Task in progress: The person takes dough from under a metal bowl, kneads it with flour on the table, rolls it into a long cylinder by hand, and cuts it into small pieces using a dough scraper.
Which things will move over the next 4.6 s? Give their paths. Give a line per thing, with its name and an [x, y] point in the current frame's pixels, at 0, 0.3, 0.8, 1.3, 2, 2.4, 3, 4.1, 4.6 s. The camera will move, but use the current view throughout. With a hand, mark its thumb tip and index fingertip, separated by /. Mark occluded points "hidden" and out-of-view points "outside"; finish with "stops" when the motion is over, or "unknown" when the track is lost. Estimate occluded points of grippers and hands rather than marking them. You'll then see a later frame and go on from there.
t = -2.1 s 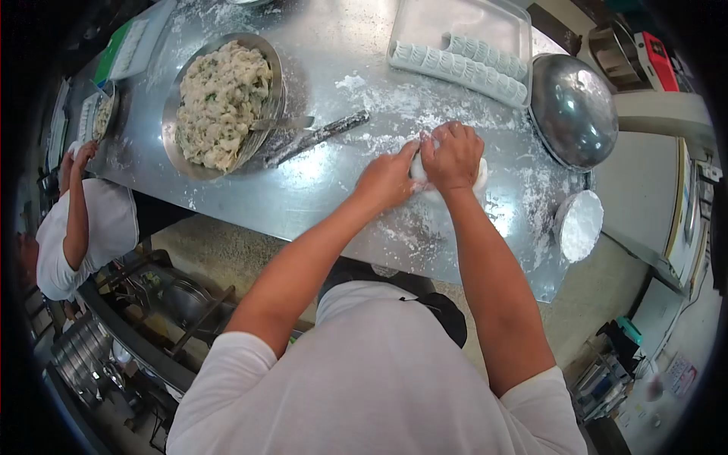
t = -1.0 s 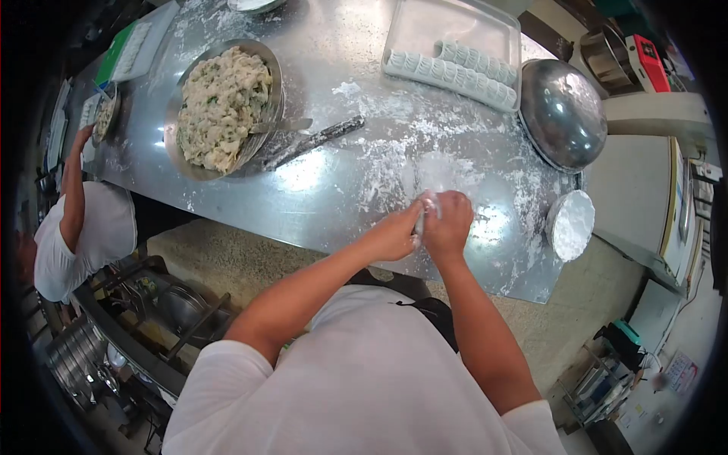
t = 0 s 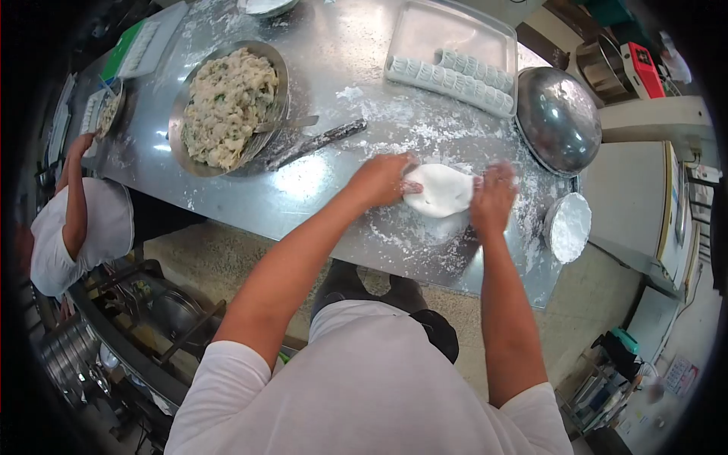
white dough: [439, 190] [426, 218] [418, 218] [439, 200] [434, 187] [439, 181] [436, 226] [435, 209] [422, 200]
left hand: [421, 187]/[414, 162] [425, 223]/[429, 189] [415, 224]/[419, 190] [416, 195]/[408, 170] [413, 197]/[408, 163] [411, 180]/[404, 159] [433, 221]/[434, 194] [391, 209]/[404, 187] [430, 117]/[428, 111]
right hand: [473, 173]/[487, 160] [429, 200]/[428, 196] [418, 205]/[422, 202] [477, 176]/[489, 163] [418, 167]/[425, 159] [416, 152]/[428, 151] [446, 205]/[441, 202] [419, 226]/[430, 206] [402, 198]/[415, 172]

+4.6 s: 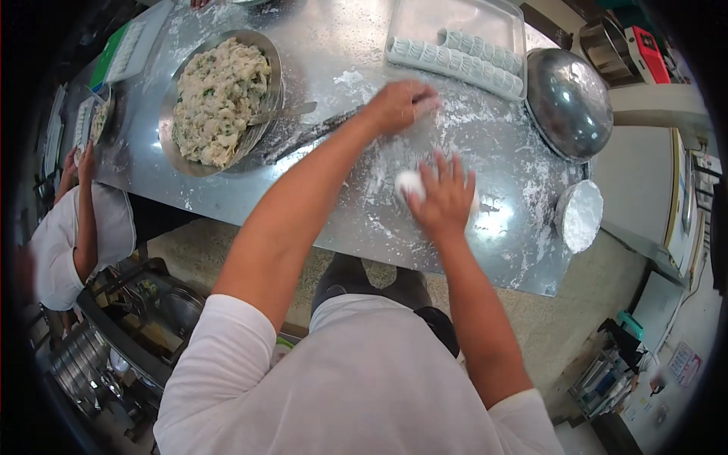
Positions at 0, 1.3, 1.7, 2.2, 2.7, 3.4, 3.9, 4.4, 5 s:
white dough: [430, 189] [435, 207] [434, 173] [449, 174] [435, 223] [410, 240] [410, 211] [422, 162] [440, 164]
left hand: [436, 101]/[434, 94] [439, 239]/[436, 196] [458, 185]/[461, 151] [448, 171]/[449, 135] [413, 250]/[411, 211] [397, 249]/[388, 206] [378, 204]/[380, 169] [412, 142]/[414, 109] [468, 142]/[456, 102]
right hand: [409, 188]/[422, 160] [436, 260]/[457, 226] [460, 161]/[484, 135] [452, 164]/[474, 139] [425, 261]/[443, 227] [405, 254]/[422, 221] [406, 234]/[416, 198] [435, 141]/[459, 113] [473, 164]/[490, 137]

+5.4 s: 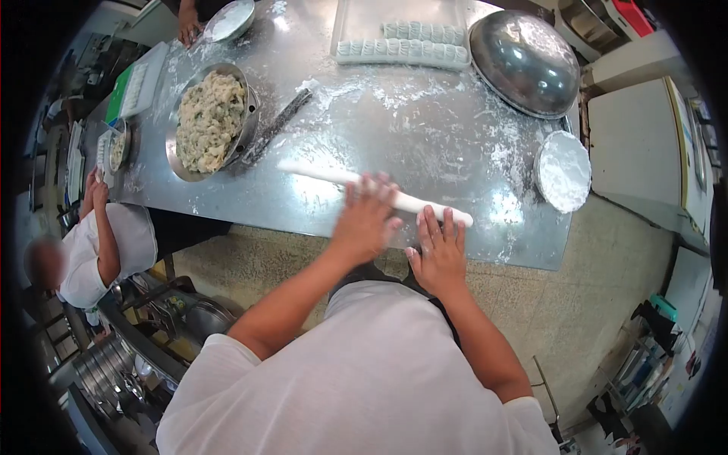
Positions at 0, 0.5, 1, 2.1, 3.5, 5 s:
white dough: [379, 191] [377, 160] [374, 148] [356, 174] [330, 168] [362, 154]
left hand: [398, 219]/[395, 183] [404, 171]/[389, 133] [368, 111]/[350, 78] [406, 219]/[406, 187] [337, 181]/[340, 160] [430, 145]/[422, 119]
right hand: [409, 247]/[421, 211] [400, 171]/[410, 138] [402, 134]/[421, 106] [408, 242]/[420, 206] [424, 207]/[435, 174] [579, 132]/[584, 122]

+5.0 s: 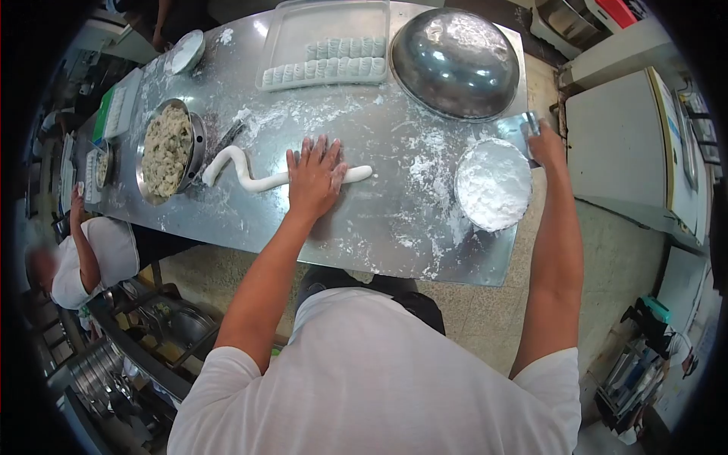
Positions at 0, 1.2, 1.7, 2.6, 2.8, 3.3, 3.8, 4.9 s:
white dough: [276, 180] [265, 188] [264, 189] [263, 187] [258, 187] [257, 187] [251, 185] [248, 179]
metal dough scraper: [518, 132] [374, 182] [325, 225] [334, 199] [343, 178] [317, 210] [320, 186] [301, 197]
small dough piece: hidden hidden hidden hidden hidden [339, 186] [367, 165] [367, 165]
left hand: [343, 164]/[336, 139] [348, 208]/[352, 188] [345, 213]/[348, 197] [339, 211]/[342, 195] [328, 210]/[333, 190] [327, 200]/[333, 182] [321, 203]/[321, 186] [310, 204]/[312, 189]
right hand: [528, 133]/[536, 122] [391, 201]/[404, 185] [332, 246]/[347, 223] [336, 219]/[353, 196] [348, 197]/[369, 176] [322, 230]/[337, 203] [330, 207]/[345, 180] [308, 216]/[321, 191]

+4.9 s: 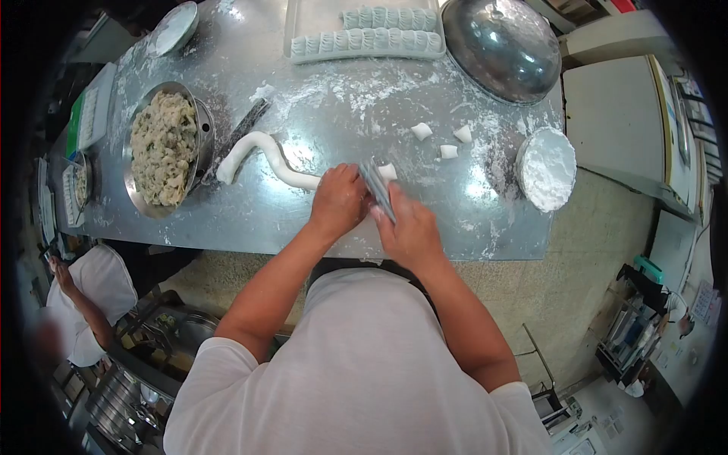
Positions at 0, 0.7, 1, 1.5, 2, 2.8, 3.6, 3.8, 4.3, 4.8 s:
white dough: [282, 171] [274, 170] [265, 163] [258, 158] [255, 154] [239, 157] [246, 172] stops
metal dough scraper: [378, 191] [363, 175] [361, 213] [374, 171] [337, 181] [333, 185] [461, 162] [482, 175] [446, 143] [431, 119]
handful of small dough pieces: [421, 132] [421, 132] [421, 132] [421, 132] [421, 132] [421, 132] [421, 132] [380, 121] [430, 120] [308, 83]
left hand: [367, 195]/[369, 178] [353, 192]/[355, 178] [345, 194]/[346, 177] [340, 197]/[335, 179] [332, 194]/[331, 178] [314, 194]/[309, 180] [346, 155]/[329, 116] [383, 146]/[379, 98] [443, 133]/[440, 103] [240, 76]/[276, 54]
right hand: [378, 210]/[390, 181] [366, 195]/[378, 164] [363, 235]/[372, 196] [369, 197]/[385, 160] [341, 203]/[351, 168] [333, 208]/[344, 170] [466, 177]/[470, 162] [496, 181]/[493, 174] [443, 138]/[441, 136] [436, 140]/[443, 121]

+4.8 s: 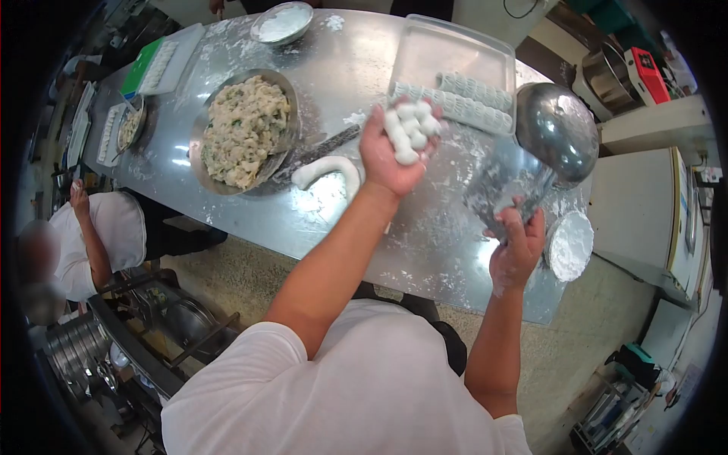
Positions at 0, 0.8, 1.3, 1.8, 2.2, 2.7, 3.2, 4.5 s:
white dough: [346, 171] [346, 171] [404, 212] [421, 217] [424, 218] [421, 214] [415, 210] [400, 209]
metal dough scraper: [508, 190] [490, 239] [513, 256] [475, 260] [475, 260] [499, 240] [468, 237] [453, 227]
small dough piece: hidden hidden hidden hidden [472, 232] [502, 203] [526, 177] [526, 177]
small dough piece: hidden hidden hidden hidden hidden hidden [469, 227] [515, 205]
left hand: [372, 101]/[405, 96] [372, 148]/[380, 129] [447, 236]/[449, 221] [461, 242]/[468, 229] [456, 238]/[467, 226] [455, 242]/[460, 227] [445, 241]/[452, 226] [433, 238]/[439, 223]
right hand: [510, 207]/[515, 193] [496, 248]/[499, 239] [516, 265]/[518, 254] [472, 274]/[487, 260] [470, 275]/[486, 257] [490, 253]/[504, 235] [468, 252]/[481, 236] [455, 246]/[469, 228]

